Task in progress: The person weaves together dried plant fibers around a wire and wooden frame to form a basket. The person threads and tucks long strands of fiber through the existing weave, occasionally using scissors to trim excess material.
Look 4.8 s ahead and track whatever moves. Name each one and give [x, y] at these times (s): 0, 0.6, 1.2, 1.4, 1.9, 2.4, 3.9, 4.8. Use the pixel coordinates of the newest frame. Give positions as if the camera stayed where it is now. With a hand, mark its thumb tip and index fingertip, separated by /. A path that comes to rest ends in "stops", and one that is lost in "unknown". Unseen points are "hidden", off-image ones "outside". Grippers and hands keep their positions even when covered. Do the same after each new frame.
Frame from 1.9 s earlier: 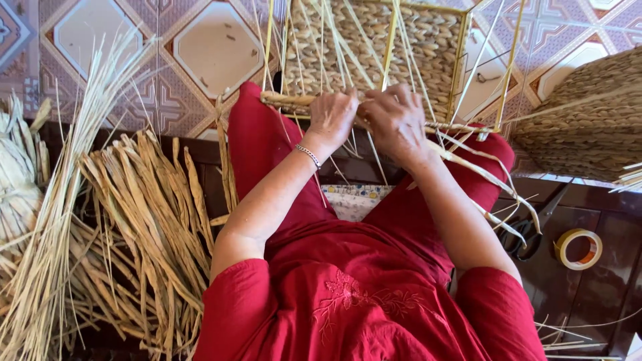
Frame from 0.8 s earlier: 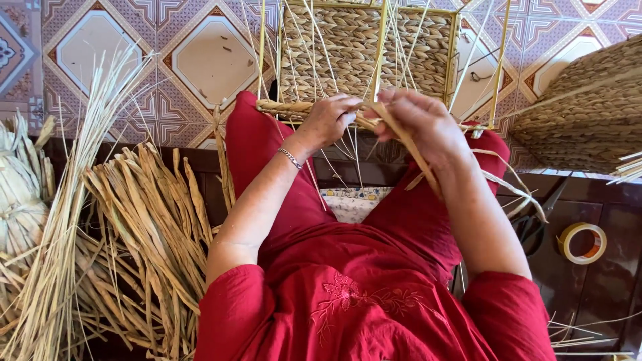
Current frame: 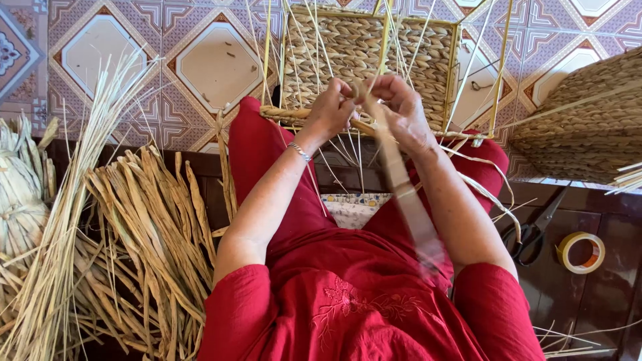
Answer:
long dried fiber weaving strands: [389, 150] [392, 112] [407, 168] [408, 170] [437, 153] [426, 162] [423, 73] [405, 90]
left hand: [356, 99]/[350, 98] [363, 116]/[361, 104] [359, 105]/[361, 89] [362, 102]/[363, 102] [355, 112]/[378, 101] [369, 127]/[372, 119] [361, 98]/[360, 104] [367, 115]/[365, 109]
right hand: [364, 106]/[370, 82] [371, 112]/[378, 90] [382, 139]/[388, 137] [404, 173]/[405, 162] [456, 173]/[465, 165] [419, 151]/[409, 138] [398, 96]/[396, 85] [399, 102]/[397, 98]

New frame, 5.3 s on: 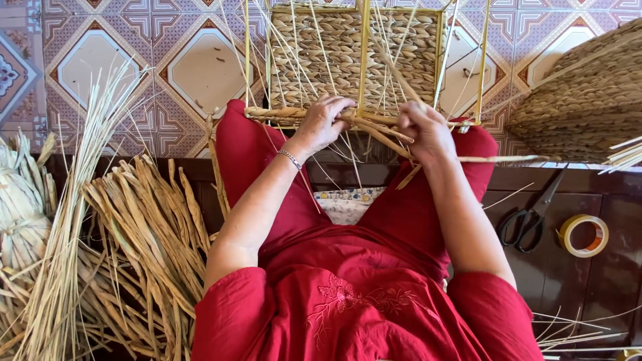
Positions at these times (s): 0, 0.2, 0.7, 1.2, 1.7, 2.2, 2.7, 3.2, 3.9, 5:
long dried fiber weaving strands: [409, 115] [408, 139] [417, 159] [469, 188] [459, 173] [443, 167] [435, 91] [420, 86] [412, 115] [444, 176]
left hand: [351, 122]/[354, 109] [354, 126]/[355, 109] [348, 112]/[349, 83] [356, 119]/[359, 119] [363, 131]/[376, 103] [375, 105]/[375, 103] [369, 110]/[368, 112] [361, 103]/[358, 101] [377, 113]/[373, 107] [388, 111]/[387, 104]
right hand: [401, 106]/[396, 110] [396, 125]/[390, 124] [423, 168]/[417, 165] [517, 183]/[502, 188] [452, 198]/[466, 185] [399, 152]/[401, 133] [378, 120]/[373, 116] [381, 103]/[378, 95] [396, 107]/[400, 92] [398, 177]/[438, 147]

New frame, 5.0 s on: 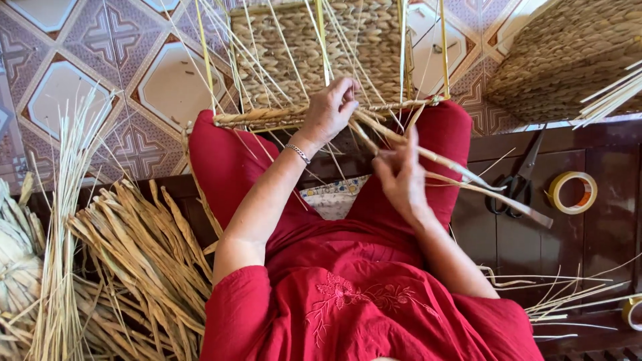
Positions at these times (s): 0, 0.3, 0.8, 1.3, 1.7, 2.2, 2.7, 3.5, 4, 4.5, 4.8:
woven basket with gold wire frame: [321, 56] [324, 54] [320, 56] [319, 57] [320, 57] [323, 54] [321, 56] [322, 52] [331, 53] [337, 51] [339, 56]
long dried fiber weaving strands: [421, 155] [421, 157] [431, 80] [416, 61] [364, 84] [388, 90] [412, 154] [440, 134] [429, 130] [427, 139] [419, 149]
left hand: [357, 97]/[355, 91] [361, 97]/[359, 87] [356, 97]/[356, 85] [346, 94]/[346, 88] [361, 107]/[360, 96] [362, 98]/[358, 98] [354, 91]/[353, 93] [351, 91]/[346, 75] [342, 98]/[338, 85] stops
right hand: [375, 163]/[411, 127] [376, 147]/[383, 129] [368, 109]/[356, 106] [362, 94]/[362, 79] [365, 103]/[354, 90] [376, 101]/[376, 99] [419, 147]/[411, 145] [521, 137]/[535, 125] [415, 115]/[436, 84] [421, 127]/[434, 104] [423, 132]/[431, 122]

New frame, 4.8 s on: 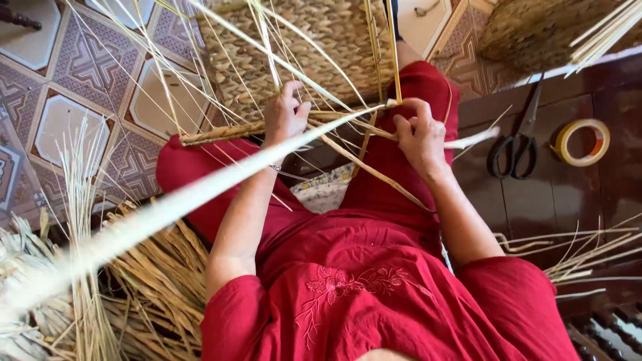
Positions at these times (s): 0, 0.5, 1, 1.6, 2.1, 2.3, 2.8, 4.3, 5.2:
long dried fiber weaving strands: [393, 136] [391, 135] [405, 108] [405, 115] [404, 127] [396, 129] [404, 126] stops
left hand: [305, 98]/[301, 85] [309, 100]/[302, 84] [332, 120]/[336, 111] [373, 105]/[379, 97] [375, 104]/[376, 103] [379, 106]/[379, 102] [378, 110]/[381, 104] [385, 108]/[386, 101] [377, 105]/[382, 100]
right hand: [393, 119]/[401, 106] [394, 120]/[397, 116] [406, 94]/[413, 86] [416, 70]/[418, 60] [381, 132]/[384, 121] [371, 140]/[375, 131] [397, 114]/[399, 105] [412, 121]/[411, 116] [412, 82]/[415, 73]

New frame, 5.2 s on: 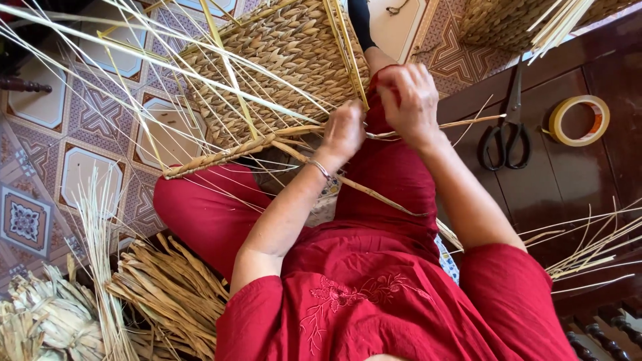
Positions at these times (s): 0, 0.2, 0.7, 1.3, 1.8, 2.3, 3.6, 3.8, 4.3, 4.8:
woven basket with gold wire frame: [265, 76] [265, 75] [264, 75] [264, 74] [265, 70] [261, 75] [255, 84] [246, 90] [257, 93] [250, 94]
long dried fiber weaving strands: [386, 130] [384, 129] [380, 120] [377, 125] [377, 126] [378, 128] [378, 131] [370, 137] [359, 139] [364, 121]
left hand: [358, 112]/[362, 106] [365, 112]/[357, 102] [371, 110]/[368, 104] [360, 100]/[355, 104] [358, 101]/[354, 104] [366, 108]/[360, 90] [363, 119]/[369, 92] [322, 149]/[325, 131] [180, 163]/[177, 163] [191, 173]/[172, 166]
right hand: [382, 86]/[382, 78] [375, 116]/[376, 113] [382, 112]/[381, 101] [365, 91]/[364, 85] [367, 94]/[367, 85] [371, 96]/[377, 95] [384, 125]/[385, 127] [377, 117]/[380, 106] [367, 116]/[366, 101] [373, 99]/[374, 76]

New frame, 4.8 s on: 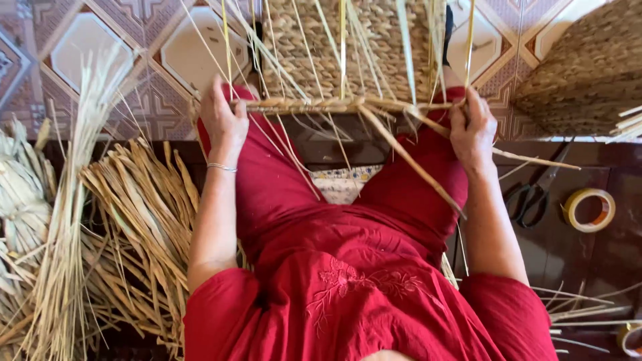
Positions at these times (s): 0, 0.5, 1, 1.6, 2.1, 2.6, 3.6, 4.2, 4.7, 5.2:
woven basket with gold wire frame: [347, 50] [345, 49] [348, 46] [348, 43] [343, 45] [349, 40] [352, 37] [353, 43] [334, 46] [321, 66]
long dried fiber weaving strands: [433, 126] [425, 125] [419, 135] [448, 113] [438, 93] [436, 72] [446, 93] [444, 124] [422, 120] [411, 110]
left hand: [241, 99]/[227, 83] [360, 86]/[354, 64] [363, 80]/[364, 59] [373, 108]/[382, 78] [374, 92]/[384, 81] [382, 95]/[386, 85] [387, 93]/[382, 91] [394, 58]/[388, 52] [388, 53]/[382, 32] [182, 148]/[180, 144]
right hand: [454, 110]/[467, 90] [414, 115]/[422, 106] [415, 134]/[421, 120] [416, 111]/[427, 107] [419, 88]/[404, 77] [418, 69]/[414, 68] [405, 88]/[424, 89] [433, 113]/[447, 113] [412, 110]/[418, 77] [411, 113]/[413, 95]

